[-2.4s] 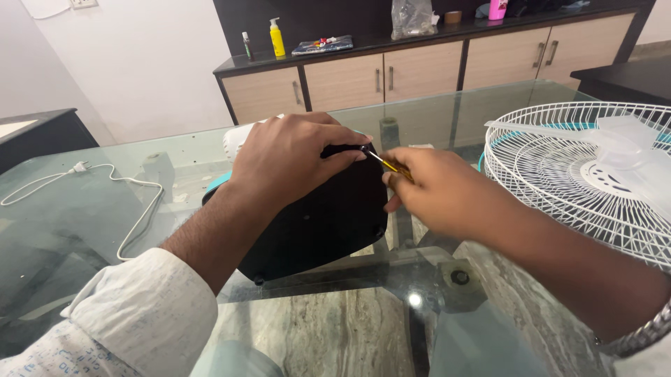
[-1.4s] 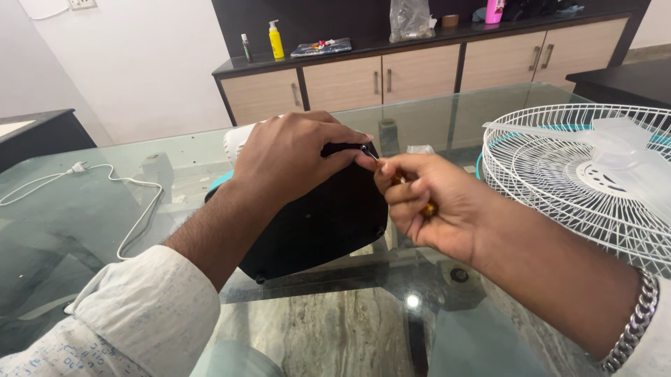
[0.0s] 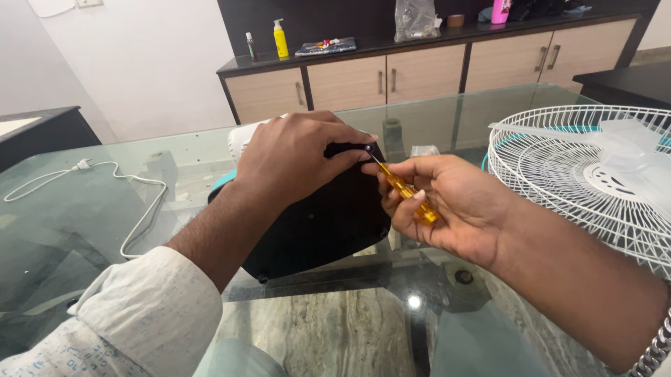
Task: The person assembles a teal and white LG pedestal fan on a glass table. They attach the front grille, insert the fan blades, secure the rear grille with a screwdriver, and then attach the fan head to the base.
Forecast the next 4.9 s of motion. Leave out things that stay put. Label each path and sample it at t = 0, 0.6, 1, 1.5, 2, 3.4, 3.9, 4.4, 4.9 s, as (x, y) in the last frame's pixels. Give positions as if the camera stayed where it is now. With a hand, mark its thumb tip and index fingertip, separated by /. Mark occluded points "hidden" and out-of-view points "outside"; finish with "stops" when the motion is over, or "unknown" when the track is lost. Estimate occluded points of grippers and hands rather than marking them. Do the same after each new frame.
right hand: (395, 164)/(372, 174) (405, 157)/(377, 167) (407, 159)/(380, 168) (405, 160)/(378, 170) (404, 162)/(383, 173) (394, 159)/(375, 168) (399, 163)/(388, 170) (390, 162)/(374, 166) (381, 164)/(368, 172)

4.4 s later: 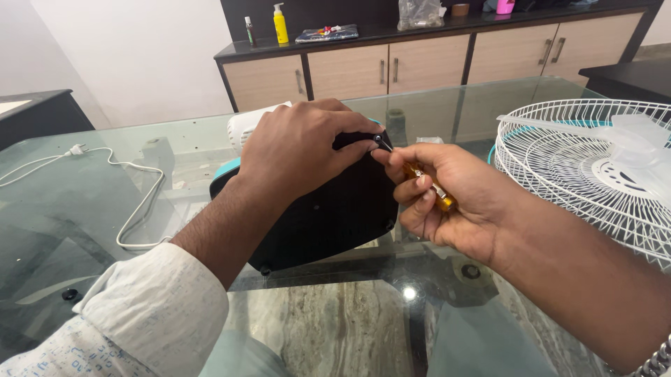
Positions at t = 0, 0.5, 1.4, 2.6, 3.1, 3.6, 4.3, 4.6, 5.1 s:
yellow-handled screwdriver: (417, 176) (405, 187) (410, 185) (412, 186) (430, 175) (428, 173) (385, 184) (329, 199) (255, 230)
teal and black fan base with white motor: (317, 203) (317, 204) (318, 203) (317, 203) (318, 203) (320, 203) (301, 195) stops
small black rubber foot: (377, 138) (377, 138) (377, 138) (380, 140) (379, 141) (383, 145) (248, 158) (79, 227) (31, 332)
left hand: (373, 149)/(372, 129) (375, 151)/(372, 131) (374, 151)/(375, 128) (376, 158)/(373, 129) (375, 160)/(371, 131) (381, 159)/(377, 139) (254, 166)/(255, 146) (89, 233)/(91, 218) (48, 326)/(49, 313)
right hand: (397, 153)/(380, 157) (388, 155)/(374, 163) (375, 153)/(383, 164) (396, 150)/(388, 161) (394, 147)/(389, 144) (389, 152)/(387, 146) (341, 168)/(349, 166) (295, 181)/(294, 187) (210, 222)/(217, 229)

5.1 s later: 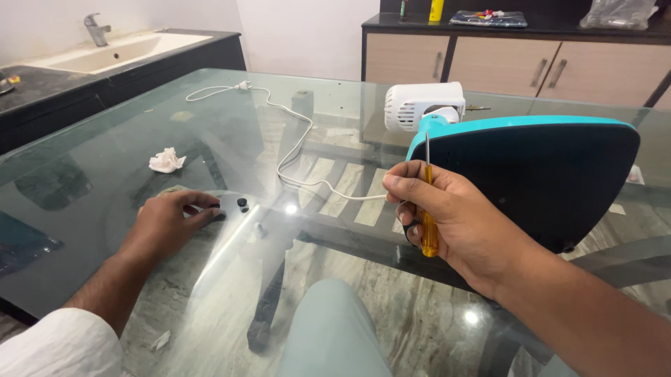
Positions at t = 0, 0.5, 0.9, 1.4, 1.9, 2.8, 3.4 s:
yellow-handled screwdriver: (429, 201) (469, 198) (559, 200) (602, 230) (569, 184) (469, 253) (476, 247)
teal and black fan base with white motor: (514, 186) (514, 186) (514, 186) (516, 172) (572, 171) (563, 113) (560, 121)
left hand: (215, 216)/(216, 206) (223, 217)/(213, 188) (337, 183)/(324, 140) (423, 197)/(402, 154) (483, 174)/(446, 146) (460, 107)/(432, 104) (461, 115)/(432, 111)
right hand: (390, 178)/(390, 187) (435, 172)/(438, 181) (518, 180)/(521, 190) (594, 237)/(601, 228) (552, 186)/(547, 153) (472, 221)/(442, 229) (471, 218)/(448, 224)

